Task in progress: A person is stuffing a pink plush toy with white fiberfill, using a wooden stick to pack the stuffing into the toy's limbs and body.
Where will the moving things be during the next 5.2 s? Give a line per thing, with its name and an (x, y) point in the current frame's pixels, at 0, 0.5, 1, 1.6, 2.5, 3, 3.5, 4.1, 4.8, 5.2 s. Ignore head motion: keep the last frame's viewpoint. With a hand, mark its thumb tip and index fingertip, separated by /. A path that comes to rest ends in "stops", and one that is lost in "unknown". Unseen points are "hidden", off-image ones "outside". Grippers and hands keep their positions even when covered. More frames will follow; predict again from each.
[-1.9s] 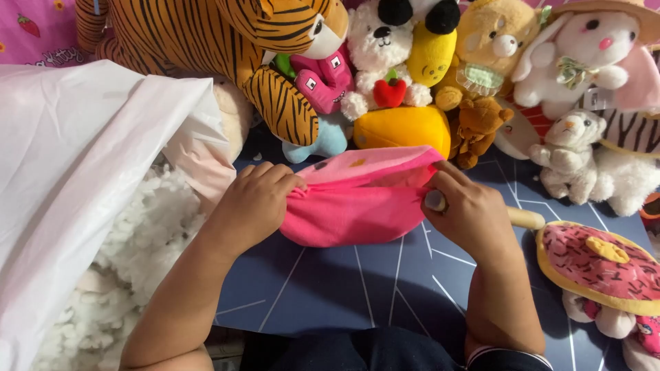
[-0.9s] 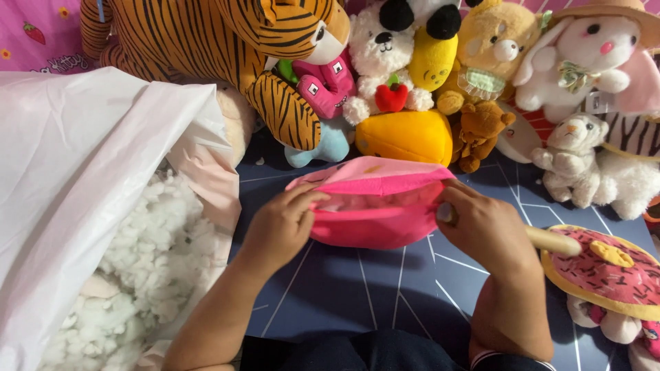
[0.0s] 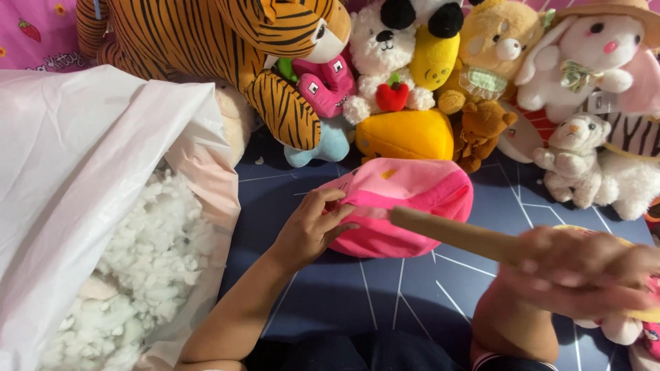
pink cat-face plush toy: (397, 206) (383, 211) (387, 201) (367, 203) (371, 199) (371, 200) (361, 209) stops
wooden stick: (490, 244) (401, 206) (405, 207) (415, 198) (388, 209) (399, 208) (414, 194) (478, 208) (471, 212) (441, 227)
large clump of white fiberfill: hidden hidden hidden hidden hidden hidden hidden hidden (191, 204) (178, 217)
left hand: (357, 225)/(357, 205) (353, 219)/(360, 202) (333, 205)/(340, 197) (300, 195)/(314, 194) (316, 202)/(325, 195) (309, 199)/(325, 192) (320, 212)/(307, 175) (180, 238)/(158, 201) (149, 222)/(182, 206) (189, 227)/(91, 227)
right hand: (653, 301)/(610, 280) (373, 202)/(383, 200) (388, 199)/(399, 198) (391, 185)/(397, 189) (385, 205)/(390, 208) (398, 211)/(406, 208) (427, 198)/(432, 194) (538, 242)/(527, 220) (533, 249)/(512, 211) (505, 285)/(478, 244)

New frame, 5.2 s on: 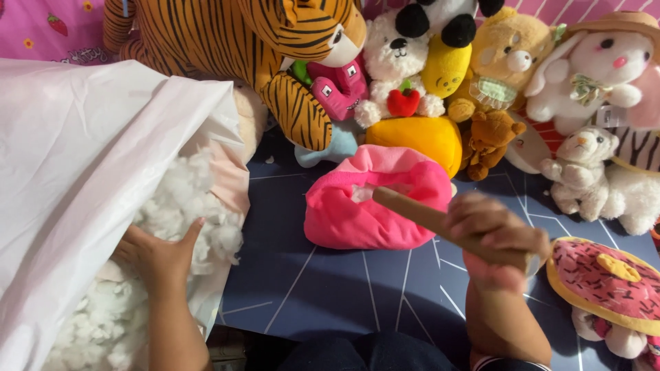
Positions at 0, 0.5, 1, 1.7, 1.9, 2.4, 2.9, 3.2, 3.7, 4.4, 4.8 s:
pink cat-face plush toy: (377, 200) (377, 200) (377, 200) (377, 200) (377, 200) (377, 200) (387, 215) stops
wooden stick: (452, 228) (317, 252) (287, 228) (502, 228) (517, 239) (495, 236) (478, 242) (496, 247) (460, 231) (453, 229) (454, 231)
large clump of white fiberfill: (191, 211) (201, 211) (207, 202) (388, 152) (410, 165) (405, 175) (385, 210) (389, 212) (380, 209) stops
small wisp of white fiberfill: hidden hidden hidden (238, 239) (289, 250) (245, 163) hidden hidden hidden hidden hidden
left hand: (201, 222)/(108, 216) (183, 232)/(162, 204) (196, 240)/(177, 225) (220, 240)/(194, 196) (273, 226)/(298, 210) (213, 165)/(216, 159) (364, 201)/(371, 193) (359, 222)/(357, 218) (350, 231)/(351, 189) (347, 230)/(345, 176) (335, 199)/(337, 194)
right hand: (514, 286)/(488, 246) (229, 278)/(196, 231) (229, 232)/(202, 211) (396, 197)/(387, 152) (415, 209)/(406, 156) (402, 217)/(389, 172) (387, 225)/(388, 211) (390, 245)/(389, 191) (382, 222)/(371, 202) (379, 228)/(370, 212) (377, 226)/(376, 215)

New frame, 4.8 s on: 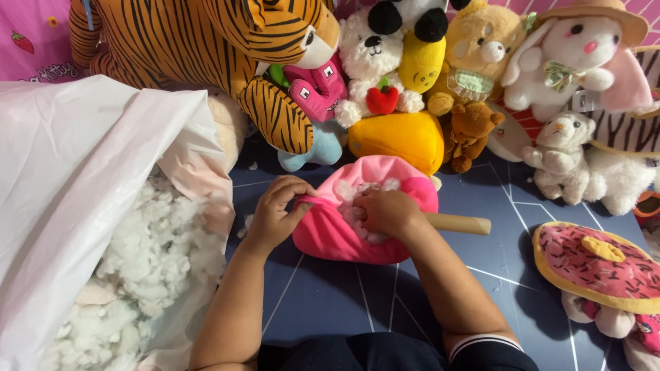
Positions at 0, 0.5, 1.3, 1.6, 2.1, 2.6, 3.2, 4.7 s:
pink cat-face plush toy: (363, 211) (364, 211) (362, 210) (361, 209) (358, 209) (362, 223) (364, 227) (366, 230)
wooden stick: (438, 222) (498, 237) (457, 224) (504, 220) (382, 189) (398, 209) (410, 217) (457, 218)
large clump of white fiberfill: (359, 204) (366, 205) (365, 199) (362, 229) stops
left hand: (316, 199)/(318, 195) (323, 221)/(328, 192) (321, 207)/(319, 202) (327, 208)/(329, 197) (313, 202)/(313, 200) (303, 216)/(306, 208) (301, 222)/(302, 214) (290, 222)/(291, 216)
right hand: (363, 222)/(362, 211) (390, 239)/(374, 183) (360, 229)/(344, 188) (601, 242)/(636, 243) (354, 183)/(368, 186) (379, 203)/(393, 213) (436, 193)/(442, 203) (508, 191)/(517, 200)

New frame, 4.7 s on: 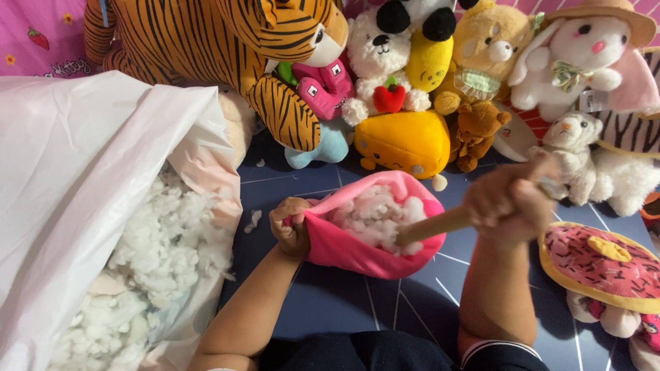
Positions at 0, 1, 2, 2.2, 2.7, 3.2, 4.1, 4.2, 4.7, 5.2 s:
pink cat-face plush toy: (373, 226) (368, 221) (363, 223) (359, 223) (356, 222) (358, 222) (370, 231) (367, 228) (366, 226) (358, 225)
wooden stick: (464, 215) (389, 199) (397, 198) (389, 205) (385, 206) (388, 205) (448, 204) (459, 205) (479, 215) (396, 213)
left hand: (297, 218)/(298, 212) (302, 219)/(305, 209) (341, 214)/(323, 188) (333, 213)/(321, 200) (336, 181)/(333, 166) (351, 167)/(348, 160) (345, 196)/(345, 181) (341, 202)/(350, 181) (333, 193)/(326, 183) (334, 209)/(330, 197)
right hand: (516, 188)/(525, 198) (379, 180)/(392, 191) (388, 182)/(400, 192) (376, 193)/(389, 202) (374, 197)/(386, 206) (375, 194)/(387, 203) (463, 186)/(474, 199) (511, 195)/(533, 204) (535, 206)/(546, 218) (382, 203)/(388, 212)

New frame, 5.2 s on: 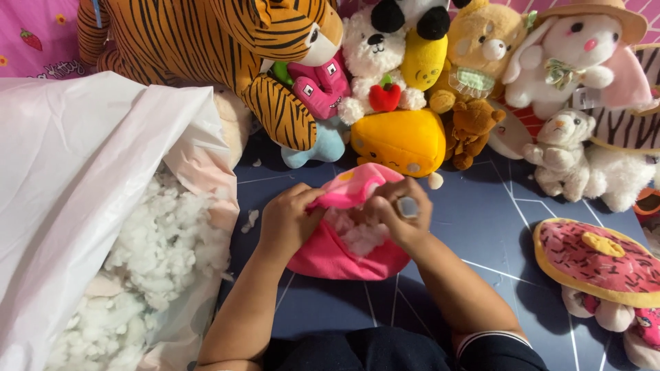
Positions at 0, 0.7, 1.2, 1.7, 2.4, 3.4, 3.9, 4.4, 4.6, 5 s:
pink cat-face plush toy: (353, 224) (358, 225) (352, 225) (350, 224) (348, 221) (340, 211) (347, 227) (354, 250) stops
wooden stick: (390, 210) (442, 207) (429, 210) (403, 208) (434, 203) (411, 208) (488, 253) (417, 218) (368, 218) (363, 193)
left hand: (329, 208)/(325, 195) (317, 193)/(318, 183) (314, 191)/(314, 183) (317, 190)/(318, 184) (314, 188)/(314, 183) (284, 196)/(290, 190) (335, 278)/(342, 273) (336, 309)/(354, 297) (332, 309)/(346, 305) (345, 232)/(330, 231)
right hand: (376, 200)/(382, 209) (490, 177)/(499, 187) (474, 183)/(471, 191) (435, 179)/(442, 189) (511, 199)/(497, 217) (395, 246)/(408, 253) (511, 269)/(511, 261) (445, 267)/(437, 247) (367, 263)/(377, 243) (363, 232)/(368, 225)

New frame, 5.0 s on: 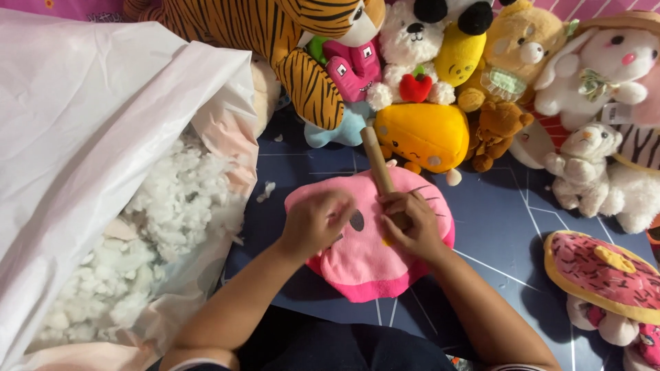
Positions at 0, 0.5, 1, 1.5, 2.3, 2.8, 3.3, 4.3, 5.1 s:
wooden stick: (384, 180) (381, 182) (413, 182) (378, 194) (362, 206) (398, 181) (413, 179) (398, 183) (369, 205)
left hand: (361, 215)/(346, 212) (384, 231)/(355, 183) (364, 239)/(338, 183) (361, 238)/(336, 185) (352, 237)/(332, 188) (358, 238)/(338, 186) (357, 237)/(339, 187) (357, 239)/(336, 189) (354, 237)/(334, 188)
right hand: (378, 218)/(384, 212) (393, 214)/(393, 179) (411, 198)/(425, 165) (392, 212)/(374, 184) (375, 238)/(369, 207) (401, 213)/(406, 178) (396, 211)/(401, 175) (403, 216)/(406, 176) (384, 236)/(384, 205)

